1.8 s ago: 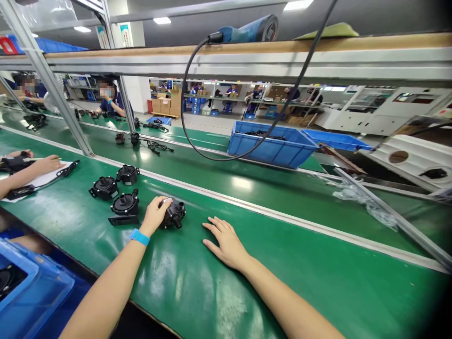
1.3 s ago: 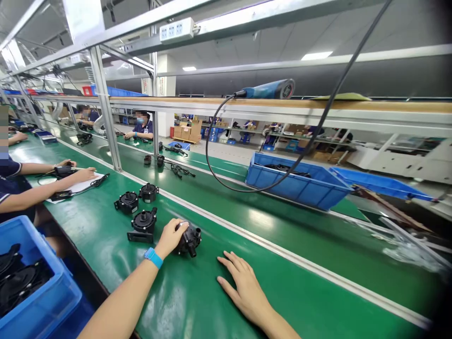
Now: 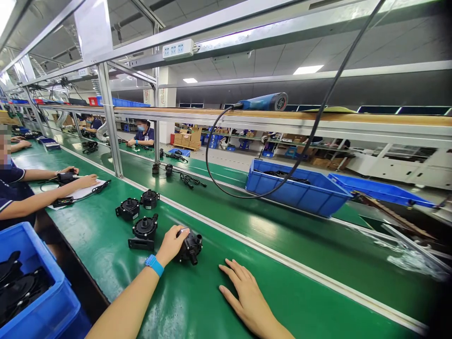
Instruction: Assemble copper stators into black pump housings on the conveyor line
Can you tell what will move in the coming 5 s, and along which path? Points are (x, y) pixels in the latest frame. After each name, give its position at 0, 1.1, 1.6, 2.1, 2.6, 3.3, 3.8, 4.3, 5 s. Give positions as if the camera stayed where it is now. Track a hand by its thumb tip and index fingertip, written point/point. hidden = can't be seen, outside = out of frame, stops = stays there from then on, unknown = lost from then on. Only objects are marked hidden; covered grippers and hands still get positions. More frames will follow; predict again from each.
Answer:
black pump housing: (190, 247) (196, 243) (197, 243) (198, 245) (199, 246) (201, 247) (192, 243) (182, 234) (165, 221)
copper stator: (155, 169) (155, 169) (155, 169) (155, 169) (155, 169) (169, 166) (170, 162) (198, 181) (241, 210)
copper stator: hidden (165, 164) (165, 164) (165, 164) (165, 164) (174, 168) (179, 167) (204, 181) (241, 208)
black end cap with power cord: (169, 171) (169, 171) (169, 171) (171, 164) (171, 164) (179, 170) (174, 160) (211, 191) (257, 232)
black end cap with power cord: hidden (176, 167) (176, 167) (180, 169) (181, 171) (187, 173) (189, 169) (220, 190) (266, 228)
left hand: (188, 229)/(187, 233) (198, 239)/(198, 245) (198, 235)/(197, 245) (202, 240)/(201, 248) (200, 246)/(199, 248) (204, 250)/(201, 247) (189, 231)/(189, 235) (179, 223)/(178, 224) (221, 223)/(224, 205)
right hand: (220, 285)/(219, 268) (202, 191)/(214, 185) (200, 192)/(202, 192) (208, 193)/(211, 195) (210, 191)/(213, 194) (209, 195)/(213, 196) (215, 174)/(219, 175) (267, 216)/(282, 224) (352, 313)/(357, 310)

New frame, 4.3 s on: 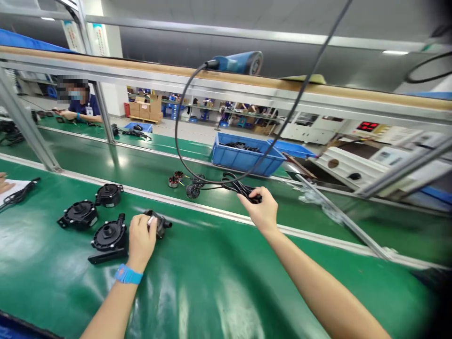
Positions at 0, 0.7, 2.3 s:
black pump housing: (158, 225) (136, 217) hidden
copper stator: (173, 182) (217, 194) (243, 311)
copper stator: (179, 176) (216, 189) (239, 278)
black end cap with power cord: (192, 191) (229, 210) (305, 317)
black end cap with power cord: (198, 182) (239, 203) (291, 277)
left hand: (153, 219)/(152, 219) (196, 202)/(196, 183) unknown
right hand: (240, 193)/(251, 197) (293, 249)/(292, 243) (291, 190)/(277, 178)

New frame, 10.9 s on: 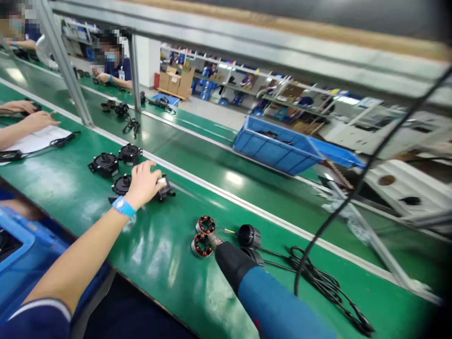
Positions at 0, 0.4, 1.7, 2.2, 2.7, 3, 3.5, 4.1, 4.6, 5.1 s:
black pump housing: (162, 188) (167, 201) (162, 234) (163, 232) (191, 252) (207, 260) (207, 262) (210, 262) (203, 256) (197, 258)
copper stator: (202, 246) (202, 246) (202, 246) (202, 246) (229, 281) (220, 270) (213, 267) (212, 264) (208, 261) (206, 265)
black end cap with power cord: (251, 257) (251, 257) (255, 301) (220, 324) (220, 324) (220, 324) (220, 324) (220, 324) (220, 324) (217, 331)
left hand: (164, 182)/(159, 180) (170, 210)/(169, 212) (170, 248)/(166, 218) (173, 244)/(160, 213) (201, 268)/(181, 226) (216, 290)/(202, 245) (218, 290)/(200, 239) (219, 292)/(203, 235) (211, 276)/(197, 233) (208, 264)/(191, 305)

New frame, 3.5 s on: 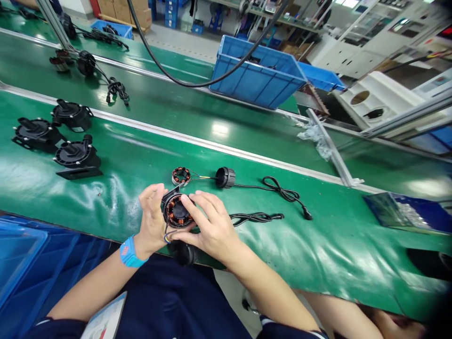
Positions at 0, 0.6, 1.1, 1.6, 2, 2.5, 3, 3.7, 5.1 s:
black pump housing: (175, 208) (178, 207) (173, 204) (134, 210) (169, 215) (171, 210) (169, 212) (171, 217) (184, 216)
copper stator: (179, 211) (179, 209) (174, 208) (133, 218) (169, 215) (173, 212) (170, 212) hidden hidden
black end cap with power cord: (186, 253) (186, 253) (186, 253) (183, 260) (198, 257) (206, 216) (203, 186) (180, 197) (175, 215)
left hand: (192, 227)/(161, 189) (192, 229)/(163, 185) (186, 217)/(158, 185) (169, 211)/(58, 282) (180, 221)/(166, 206) (180, 217)/(177, 212) (179, 219)/(170, 211) (162, 220)/(169, 214) (176, 224)/(184, 198)
right hand: (171, 241)/(182, 200) (172, 236)/(182, 198) (170, 231)/(176, 200) (212, 328)/(195, 220) (197, 287)/(198, 218) (199, 252)/(214, 184) (190, 196)/(208, 165) (180, 213)/(168, 178) (183, 234)/(172, 197)

